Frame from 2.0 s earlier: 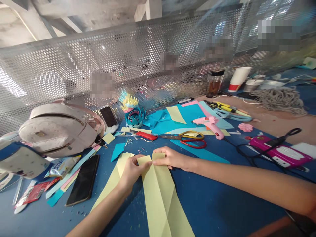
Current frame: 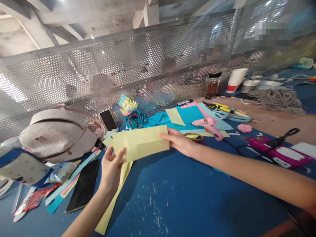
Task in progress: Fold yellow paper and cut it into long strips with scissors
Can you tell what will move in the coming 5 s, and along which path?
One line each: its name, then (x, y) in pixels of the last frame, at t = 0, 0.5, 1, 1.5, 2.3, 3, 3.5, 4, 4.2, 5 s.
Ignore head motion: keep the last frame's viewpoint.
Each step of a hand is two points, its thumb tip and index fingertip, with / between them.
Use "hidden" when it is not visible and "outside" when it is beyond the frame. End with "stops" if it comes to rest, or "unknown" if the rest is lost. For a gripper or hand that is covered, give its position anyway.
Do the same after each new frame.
yellow paper, torn down to a strip: (141, 143) (169, 201) (166, 202) (166, 202) (165, 201) (162, 198) (160, 194) (159, 188) (159, 188) (157, 184)
left hand: (128, 148)/(122, 144) (148, 156)/(153, 160) (152, 162)/(151, 162) (152, 162)/(150, 164) (152, 163)/(150, 164) (152, 163)/(145, 168) (150, 165)/(141, 168) (146, 162)/(145, 161) (145, 161)/(145, 160) (147, 162)/(147, 159)
right hand: (158, 135)/(156, 133) (154, 170)/(155, 161) (150, 163)/(153, 164) (151, 165)/(153, 166) (151, 165)/(154, 167) (152, 166)/(156, 165) (152, 161)/(158, 161) (153, 161)/(151, 160) (152, 160)/(151, 160) (152, 158)/(151, 159)

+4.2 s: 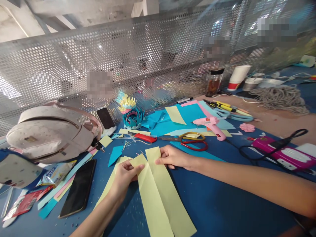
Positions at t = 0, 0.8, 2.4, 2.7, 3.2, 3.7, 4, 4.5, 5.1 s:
yellow paper, torn down to a strip: (159, 192) (157, 188) (154, 178) (154, 176) (151, 170) (152, 169) (152, 168) (151, 167) (150, 165)
left hand: (145, 163)/(144, 162) (147, 164)/(146, 160) (146, 163)/(143, 163) (147, 166)/(146, 165) (150, 169)/(147, 167) (148, 165)/(146, 164) (148, 166)/(145, 164) (150, 169)/(147, 166) (150, 168)/(148, 164)
right hand: (152, 162)/(151, 161) (152, 161)/(151, 161) (151, 165)/(151, 163) (153, 168)/(152, 165) (152, 165)/(153, 164) (152, 165)/(151, 164) (153, 170)/(153, 165) stops

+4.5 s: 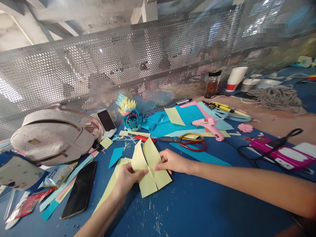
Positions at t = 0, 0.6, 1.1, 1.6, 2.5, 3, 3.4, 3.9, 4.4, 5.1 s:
yellow paper, torn down to a strip: (150, 167) (149, 165) (149, 163) (148, 160) (150, 158) (167, 161) (155, 193) (149, 197) (119, 183) (110, 187)
yellow paper strip: hidden hidden hidden hidden hidden (138, 231) hidden hidden outside hidden
wide yellow paper sheet: (174, 116) (174, 116) (174, 116) (174, 116) (174, 116) (174, 116) (174, 116) (174, 116) (175, 116) (158, 187)
left hand: (150, 169)/(147, 166) (150, 168)/(148, 165) (151, 169)/(149, 165) (150, 168)/(149, 163) (150, 167)/(147, 162) (142, 190)/(146, 181) (152, 186)/(164, 193) (153, 194)/(153, 177) (123, 186)/(121, 174) (109, 179)/(107, 185)
right hand: (153, 172)/(153, 167) (152, 172)/(153, 167) (152, 173)/(151, 168) (150, 171)/(148, 165) (152, 165)/(149, 158) (173, 176)/(170, 168) (165, 206)/(163, 211) (168, 190)/(167, 197) (168, 128)/(167, 121) (213, 202)/(197, 214)

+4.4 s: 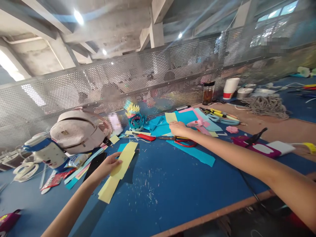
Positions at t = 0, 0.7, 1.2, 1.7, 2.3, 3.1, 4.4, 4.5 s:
yellow paper, torn down to a strip: (124, 160) (118, 164) (121, 148) (154, 144) (159, 144) (163, 168) (155, 167) (156, 166)
yellow paper strip: (122, 163) (117, 167) stops
wide yellow paper sheet: (171, 118) (153, 168) (156, 168) (156, 168) (156, 168) (154, 176) (158, 178) (158, 178)
left hand: (127, 160)/(126, 156) (118, 158)/(115, 164) (113, 151)/(113, 153) (125, 163)/(127, 165) (139, 167)/(142, 156) (134, 141)/(144, 142) (142, 170)/(143, 165) (138, 168)/(141, 164)
right hand: (163, 126)/(163, 121) (188, 172)/(177, 181) unknown

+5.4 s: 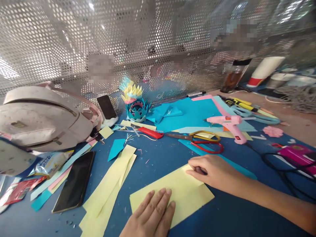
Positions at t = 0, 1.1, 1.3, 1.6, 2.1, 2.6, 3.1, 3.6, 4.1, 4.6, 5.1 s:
yellow paper, torn down to a strip: (170, 184) (168, 180) (167, 180) (168, 180) (167, 181) (167, 190) (166, 170) (163, 166) (164, 166) (165, 168) (165, 180)
wide yellow paper sheet: (178, 197) (180, 198) (180, 198) (180, 198) (178, 196) (171, 201) (166, 175) (163, 173) (164, 173) (164, 173) (165, 183)
left hand: (167, 220)/(175, 203) (166, 212)/(172, 196) (166, 214)/(172, 197) (167, 213)/(172, 197) (167, 217)/(171, 197) (146, 192)/(148, 184) (140, 173)/(137, 179) (139, 170)/(135, 174) (139, 171)/(136, 171) (141, 174)/(136, 179) (144, 180)/(139, 180)
right hand: (187, 168)/(203, 173) (188, 169)/(189, 164) (187, 170)/(190, 166) (187, 170)/(188, 165) (186, 171)/(186, 167) (189, 173)/(189, 170) (187, 159)/(192, 157) (185, 157)/(187, 155) (186, 156)/(186, 156) (185, 162)/(184, 154) (176, 169)/(178, 169)

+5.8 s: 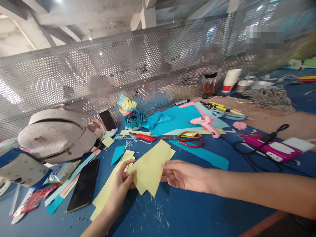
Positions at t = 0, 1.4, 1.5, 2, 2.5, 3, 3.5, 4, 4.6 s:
yellow paper, torn down to a strip: (148, 165) (161, 189) (159, 181) (153, 165) stops
wide yellow paper sheet: (153, 171) (169, 194) (166, 189) (159, 176) (157, 172) stops
left hand: (139, 167)/(137, 161) (150, 194)/(148, 199) (148, 189)/(146, 193) (143, 174)/(140, 165) (138, 166)/(137, 163) (136, 165)/(137, 164) stops
right hand: (160, 166)/(159, 168) (166, 163)/(160, 153) (167, 163)/(163, 157) (167, 153)/(169, 151) (167, 151)/(168, 149) stops

